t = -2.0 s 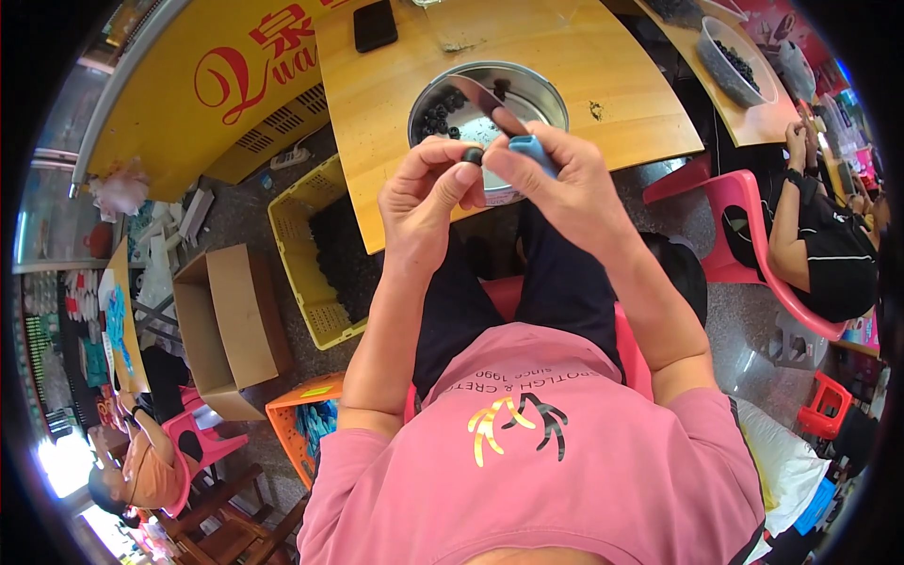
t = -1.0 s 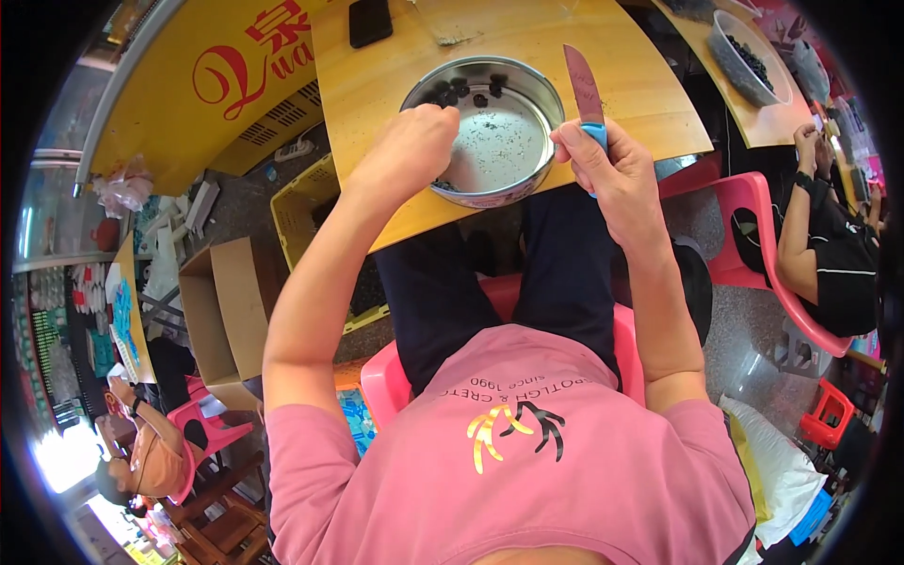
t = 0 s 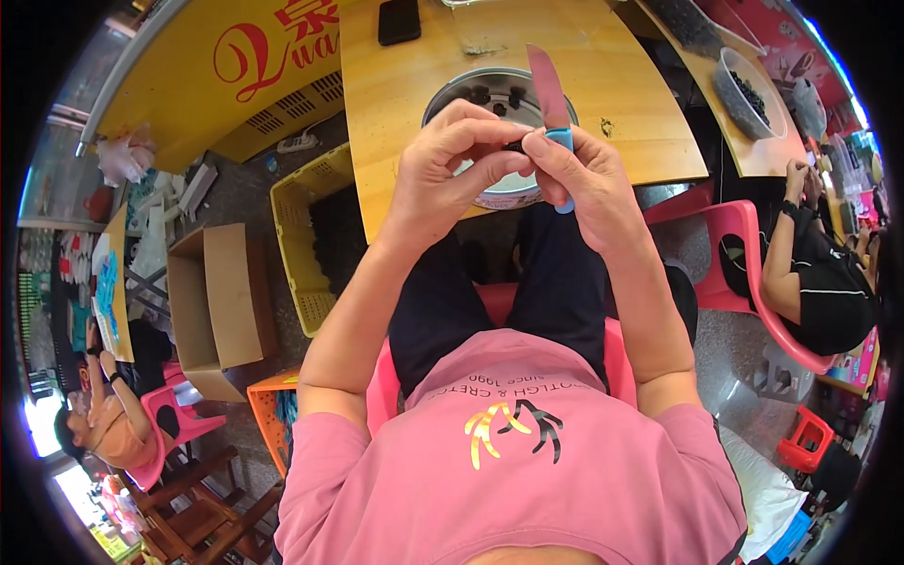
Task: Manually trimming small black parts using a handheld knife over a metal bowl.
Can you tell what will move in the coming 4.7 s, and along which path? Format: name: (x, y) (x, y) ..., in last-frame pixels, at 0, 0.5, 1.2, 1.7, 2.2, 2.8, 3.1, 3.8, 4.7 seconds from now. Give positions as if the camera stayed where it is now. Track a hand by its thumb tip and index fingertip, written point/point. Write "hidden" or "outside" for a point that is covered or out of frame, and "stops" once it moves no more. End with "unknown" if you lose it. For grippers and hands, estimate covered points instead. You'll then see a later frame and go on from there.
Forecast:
knife with blue handle: (557, 124) (554, 120) (553, 124) (534, 159) (569, 125) (612, 128) (611, 129) (568, 109) (568, 115)
small black part: (517, 145) (512, 145) (510, 156) (508, 154) (423, 156) hidden hidden hidden hidden
small black part: hidden hidden hidden hidden hidden hidden hidden (523, 105) (519, 139)
left hand: (520, 162)/(524, 133) (512, 163)/(514, 132) (506, 166)/(507, 151) (503, 164)/(497, 151) (418, 172)/(414, 160) (508, 124)/(515, 106) (506, 116)/(513, 110) (518, 117)/(516, 95) (515, 154)/(518, 135)
right hand: (535, 139)/(524, 149) (527, 142)/(521, 140) (532, 140)/(521, 148) (529, 170)/(529, 153) (558, 141)/(547, 136) (598, 140)/(586, 136) (601, 145)/(586, 141) (557, 113)/(525, 124) (544, 133)/(532, 133)

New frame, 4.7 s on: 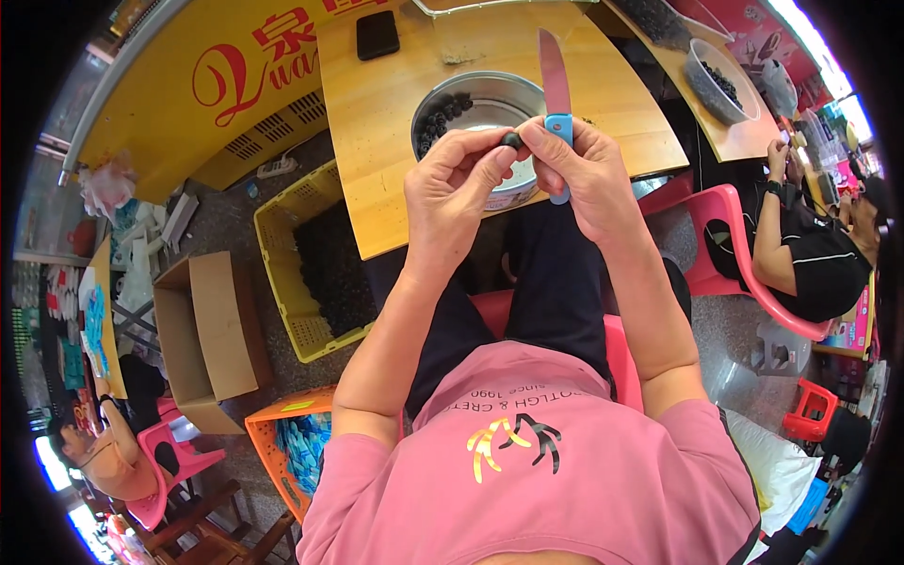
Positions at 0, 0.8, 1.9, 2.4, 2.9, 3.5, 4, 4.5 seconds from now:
knife with blue handle: (558, 113) (532, 145) (608, 132) (600, 138) (577, 128) (561, 129) (567, 125) (567, 120)
small black part: hidden hidden (478, 138) (499, 132) (525, 124) (518, 134) (521, 143) (518, 147)
left hand: (510, 154)/(511, 136) (513, 151)/(511, 136) (322, 213)/(311, 197) (473, 140)/(468, 136) (513, 130)/(512, 122) (504, 129)/(513, 131) (509, 150)/(511, 135) (513, 161)/(515, 142)
right hand: (536, 132)/(523, 133) (543, 152)/(538, 132) (587, 140)/(574, 148) (580, 145)/(569, 153) (553, 135)/(537, 123) (529, 148)/(529, 130) (538, 146)/(534, 142) (540, 137)/(531, 142)

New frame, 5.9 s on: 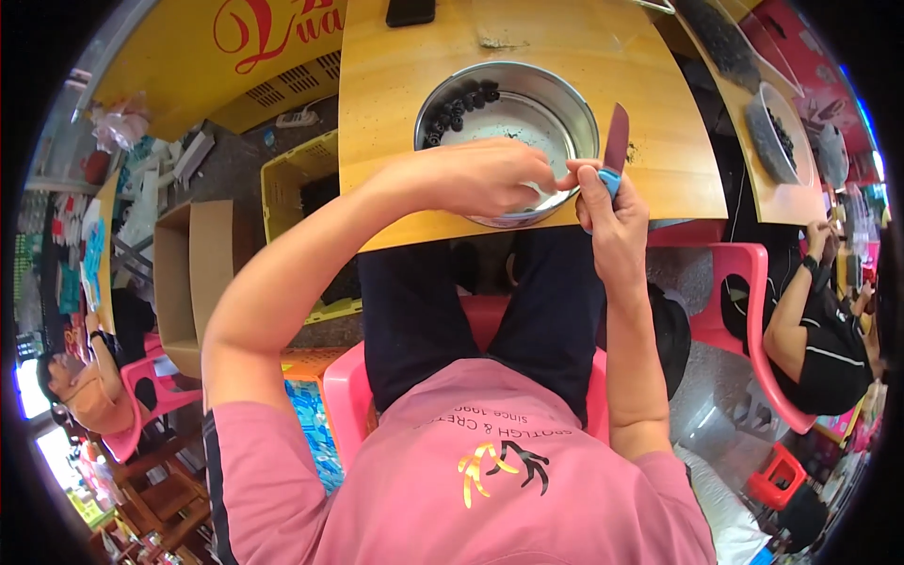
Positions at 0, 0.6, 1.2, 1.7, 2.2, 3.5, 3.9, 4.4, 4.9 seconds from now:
knife with blue handle: (612, 168) (595, 169) (588, 162) (613, 161) (588, 159) (538, 196) (542, 196) (570, 166) (573, 170)
small black part: hidden hidden hidden (539, 157) (530, 169) (511, 184) (514, 184) (525, 215) (517, 202)
left hand: (538, 177)/(547, 171) (450, 191)/(437, 189) (442, 184)/(453, 189) (541, 174)/(545, 149) (528, 189)/(527, 152) (508, 196)/(510, 178) (507, 197)/(508, 178) (511, 213)/(514, 190) (511, 215)/(508, 191)
right hand: (583, 171)/(568, 164) (571, 172)/(563, 164) (567, 167)/(560, 160) (579, 166)/(565, 160) (556, 180)/(541, 156) (550, 206)/(556, 181) (552, 206)/(555, 179) (566, 179)/(574, 158) (537, 191)/(527, 184)

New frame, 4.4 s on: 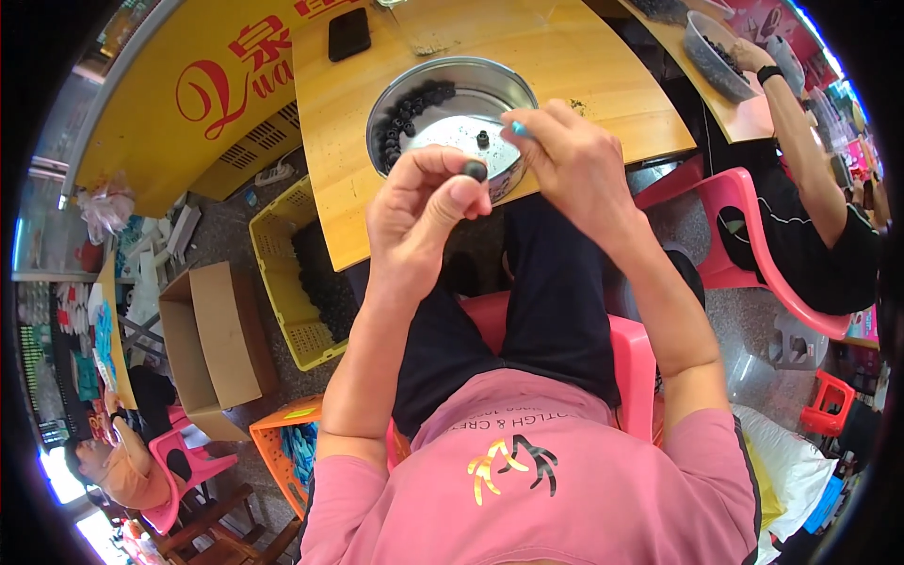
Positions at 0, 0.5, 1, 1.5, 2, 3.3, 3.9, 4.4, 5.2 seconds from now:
knife with blue handle: (514, 127) (511, 123) (470, 159) (473, 159) (505, 107) (581, 102) (524, 108) (525, 111) (522, 139)
small black part: (475, 171) (466, 163) (447, 151) (447, 150) (442, 169) hidden hidden hidden hidden
left hand: (464, 176)/(463, 157) (467, 181)/(459, 160) (441, 167)/(443, 149) (442, 169)/(441, 148) (434, 185)/(438, 167) (482, 138)/(479, 125) (486, 145)/(482, 124) (492, 155)/(480, 136) (465, 150)/(463, 134)
right hand: (515, 140)/(515, 119) (481, 149)/(475, 151) (487, 166)/(479, 142) (496, 164)/(481, 137) (499, 132)/(497, 122) (560, 117)/(551, 123) (502, 115)/(490, 120) (501, 117)/(487, 119) (508, 147)/(506, 130)

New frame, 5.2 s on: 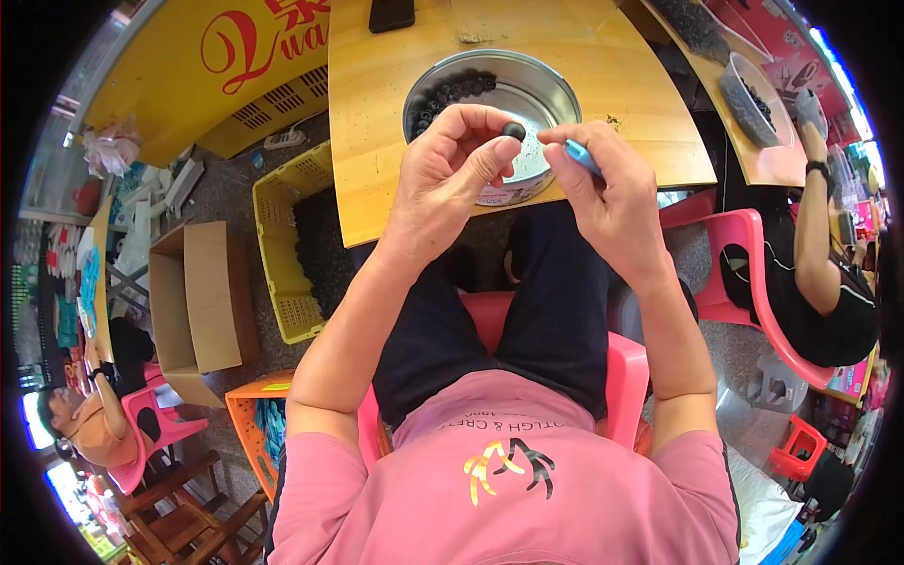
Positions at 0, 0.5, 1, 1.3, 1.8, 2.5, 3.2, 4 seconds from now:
knife with blue handle: (569, 145) (547, 150) (549, 144) (578, 114) (546, 131) (520, 154) (594, 104) (627, 114)
small black part: (513, 133) (522, 134) (525, 133) (525, 137) (491, 162) (494, 144) (515, 149) hidden
left hand: (513, 145)/(512, 128) (522, 150)/(518, 128) (522, 148)/(521, 127) (523, 151)/(523, 136) (486, 176)/(486, 153) (491, 160)/(487, 138) (506, 164)/(508, 147) (315, 195)/(291, 173)
right hand: (555, 151)/(555, 134) (561, 156)/(557, 136) (565, 149)/(558, 128) (560, 135)/(556, 131) (512, 148)/(502, 160) (539, 160)/(531, 135) (580, 122)/(584, 108) (601, 123)/(587, 131)

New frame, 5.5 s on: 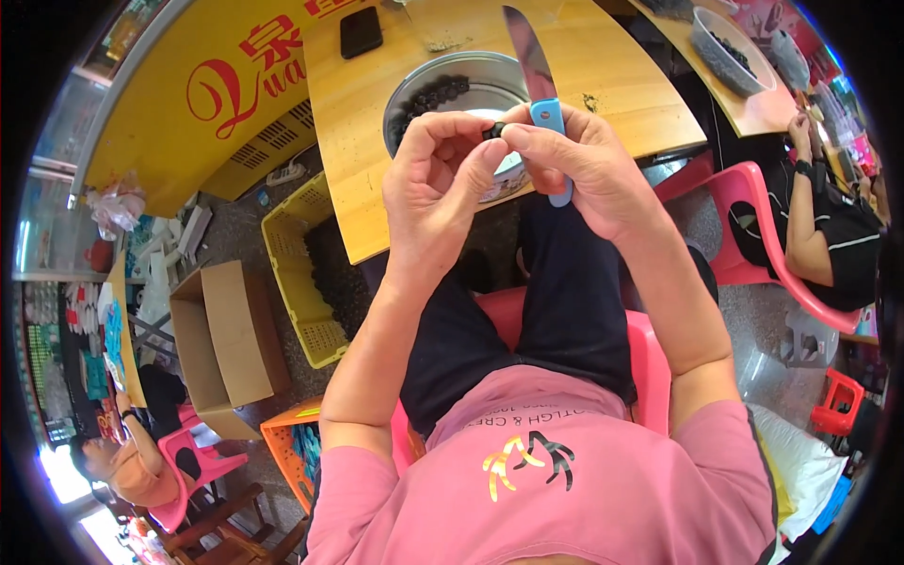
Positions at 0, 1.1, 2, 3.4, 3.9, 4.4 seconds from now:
knife with blue handle: (544, 100) (515, 151) (533, 105) (518, 117) (537, 103) (511, 71)
small black part: (496, 131) (486, 146) (478, 144) hidden hidden hidden
left hand: (504, 152)/(486, 128) (487, 157)/(484, 144) (480, 164)/(475, 142) (431, 174)/(421, 163) (470, 148)/(463, 142) (481, 79)/(487, 85)
right hand: (521, 122)/(508, 127) (529, 161)/(526, 141) (503, 129)/(492, 132) (506, 134)/(517, 148) (519, 119)/(521, 131) (495, 96)/(501, 86)

